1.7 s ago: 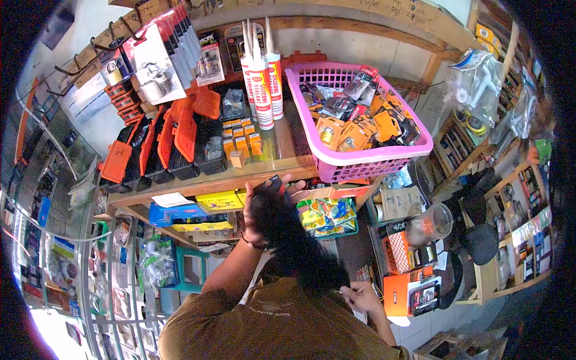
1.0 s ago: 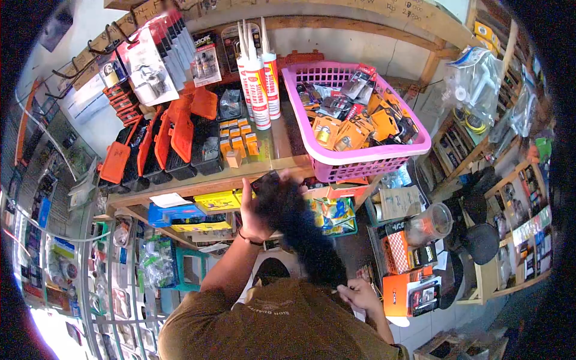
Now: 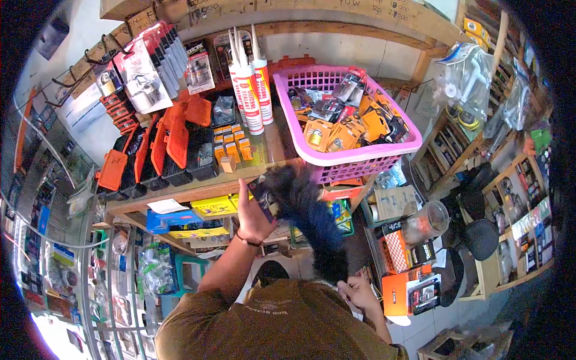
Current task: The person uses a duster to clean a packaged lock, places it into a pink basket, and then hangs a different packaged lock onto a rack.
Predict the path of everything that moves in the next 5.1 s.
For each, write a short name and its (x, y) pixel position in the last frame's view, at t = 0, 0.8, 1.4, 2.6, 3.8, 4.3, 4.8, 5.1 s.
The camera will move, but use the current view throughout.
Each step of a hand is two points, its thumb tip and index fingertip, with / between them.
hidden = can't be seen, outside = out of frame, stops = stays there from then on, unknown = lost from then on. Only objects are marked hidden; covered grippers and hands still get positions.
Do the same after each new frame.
black and blue feather duster: (320, 232) (314, 242) (295, 262) (309, 244) (299, 248) (300, 244) (298, 245) (285, 258)
brass padlock in dark blue pack: (265, 198) (267, 192) (273, 198) (258, 194) (259, 189) (254, 189) (250, 194) (261, 201)
left hand: (235, 177)/(280, 170) (241, 181)/(283, 171) (240, 181)/(290, 174) (231, 188)/(278, 177) (235, 187)/(278, 174) (222, 190)/(266, 175) (228, 192)/(265, 180) (233, 193)/(273, 184)
right hand: (340, 282)/(343, 293) (340, 286)/(344, 298) (337, 294)/(344, 304) (341, 288)/(345, 299) (334, 291)/(343, 302) (337, 286)/(346, 299) stops

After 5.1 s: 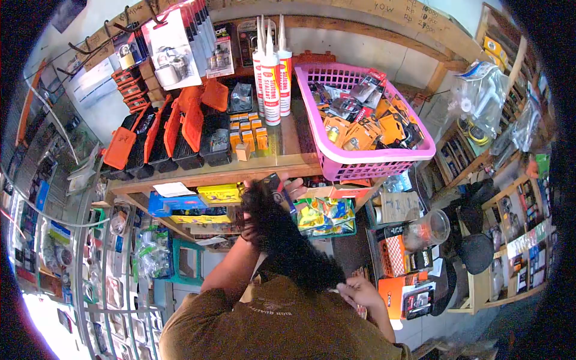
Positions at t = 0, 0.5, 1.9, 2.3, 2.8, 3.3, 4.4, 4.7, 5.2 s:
black and blue feather duster: (292, 252) (326, 235) (296, 251) (324, 231) (303, 242) (298, 248) (314, 231) (320, 231) (301, 246)
brass padlock in dark blue pack: (277, 193) (269, 202) (278, 190) (276, 197) (280, 185) (280, 188) (269, 190) (277, 192) (290, 186)
left hand: (249, 182)/(291, 176) (254, 186)/(269, 188) (250, 184)/(289, 174) (247, 178)/(287, 168) (253, 178)/(294, 168) (254, 180)/(293, 172) (250, 170)/(287, 158) (256, 172)/(282, 161) (262, 178)/(292, 167)

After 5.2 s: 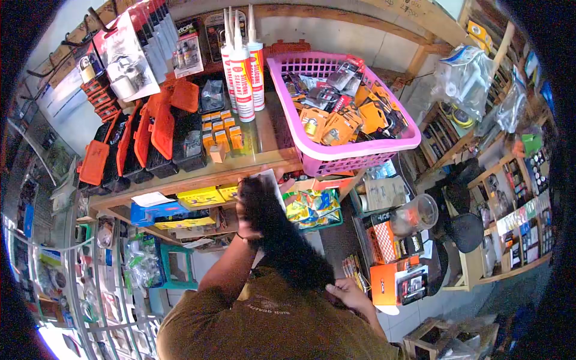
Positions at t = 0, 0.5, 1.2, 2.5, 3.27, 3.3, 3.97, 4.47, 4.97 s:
black and blue feather duster: (287, 247) (293, 246) (319, 233) (302, 222) (297, 220) (287, 233) (284, 228) (278, 234) (270, 229)
brass padlock in dark blue pack: (269, 188) (272, 189) (266, 201) (249, 197) (236, 201) (235, 189) (214, 215) (226, 186) (216, 199)
left hand: (239, 183)/(270, 167) (243, 184)/(279, 170) (243, 184)/(270, 169) (226, 182)/(252, 169) (208, 184)/(243, 164) (209, 184)/(245, 164) (191, 199)/(218, 179) (206, 188)/(233, 167) (221, 176)/(242, 156)
right hand: (326, 286)/(336, 297) (329, 289)/(336, 299) (334, 284)/(339, 296) (324, 276)/(332, 288) (323, 280)/(332, 292) (321, 284)/(332, 295) (319, 279)/(331, 290) (320, 280)/(329, 292) (316, 271)/(325, 285)

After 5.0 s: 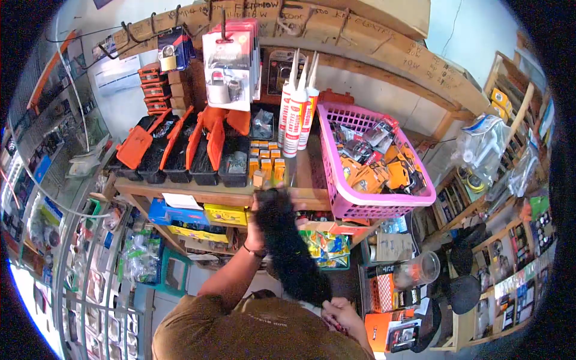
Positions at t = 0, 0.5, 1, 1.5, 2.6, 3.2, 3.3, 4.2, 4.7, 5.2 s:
black and blue feather duster: (291, 256) (281, 244) (324, 200) (307, 177) (309, 171) stops
brass padlock in dark blue pack: (255, 216) (244, 226) (233, 235) (220, 241) (142, 48) (151, 65) (157, 69) (171, 53) stops
left hand: (268, 197)/(289, 185) (243, 177)/(267, 169) (220, 218)/(232, 212) (212, 239)/(213, 224) (118, 42)/(115, 37) (128, 51)/(125, 46) (135, 54)/(130, 50) (151, 74)/(144, 69) (361, 172)/(365, 168) (356, 184)/(355, 182)
right hand: (325, 301)/(329, 315) (318, 293)/(324, 305) (327, 268)/(329, 278) (306, 205)/(303, 210) (143, 72)/(128, 40) (146, 66)/(141, 44) (152, 70)/(150, 50) (290, 271)/(288, 259) (372, 235)/(370, 229) (390, 169)/(390, 169)

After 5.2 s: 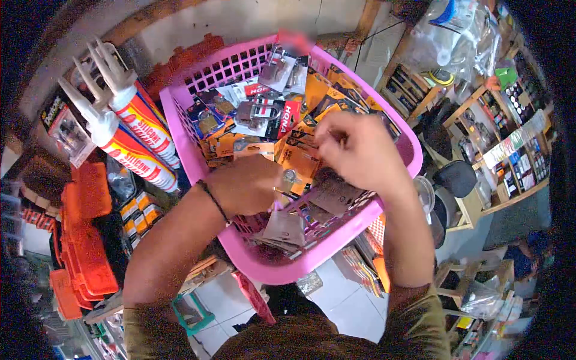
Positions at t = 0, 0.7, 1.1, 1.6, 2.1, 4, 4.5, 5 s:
black and blue feather duster: (245, 288) (245, 288) (245, 288) (245, 288) (245, 288) (263, 332) (252, 329) (244, 325)
brass padlock in dark blue pack: (284, 229) (291, 232) (296, 222) (298, 187) (192, 350) (237, 288) (202, 328) (181, 331)
left hand: (279, 198)/(276, 193) (282, 254)/(296, 225) (278, 234)/(301, 218) (290, 183)/(292, 170) (167, 348)/(173, 343) (219, 289)/(200, 296) (164, 332)/(189, 310) (145, 335)/(162, 316)
right hand: (328, 150)/(328, 146) (326, 193)/(321, 175) (320, 196)/(316, 179) (328, 137)/(324, 132) (299, 306)/(290, 307) (327, 346)/(337, 341) (323, 343)/(333, 337) (317, 336)/(323, 331)

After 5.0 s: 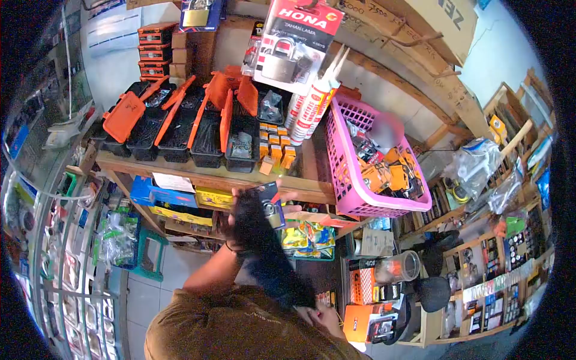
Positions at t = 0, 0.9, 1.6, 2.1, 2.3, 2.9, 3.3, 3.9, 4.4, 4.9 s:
black and blue feather duster: (270, 259) (302, 234) (275, 251) (268, 257) (251, 268) (282, 253) (259, 273) (300, 264) (299, 256) (299, 247)
brass padlock in dark blue pack: (270, 205) (256, 199) (246, 197) (241, 198) (248, 206) (253, 199) (273, 210) (279, 221) (267, 215) (263, 209)
left hand: (232, 188)/(281, 181) (221, 180)/(267, 173) (214, 185)/(267, 181) (207, 188)/(262, 179) (211, 185)/(262, 179) (226, 185)/(275, 181) (243, 187)/(289, 187) (255, 194)/(298, 195) (236, 191)/(278, 186) (232, 186)/(274, 180)
right hand: (310, 308)/(316, 307) (306, 302)/(315, 305) (304, 307)/(313, 307) (302, 309)/(309, 308) (302, 310)/(307, 311) (305, 308)/(311, 306) (305, 319)/(309, 318) (311, 324)/(316, 324) (299, 321)/(308, 320) (300, 318)/(306, 314)

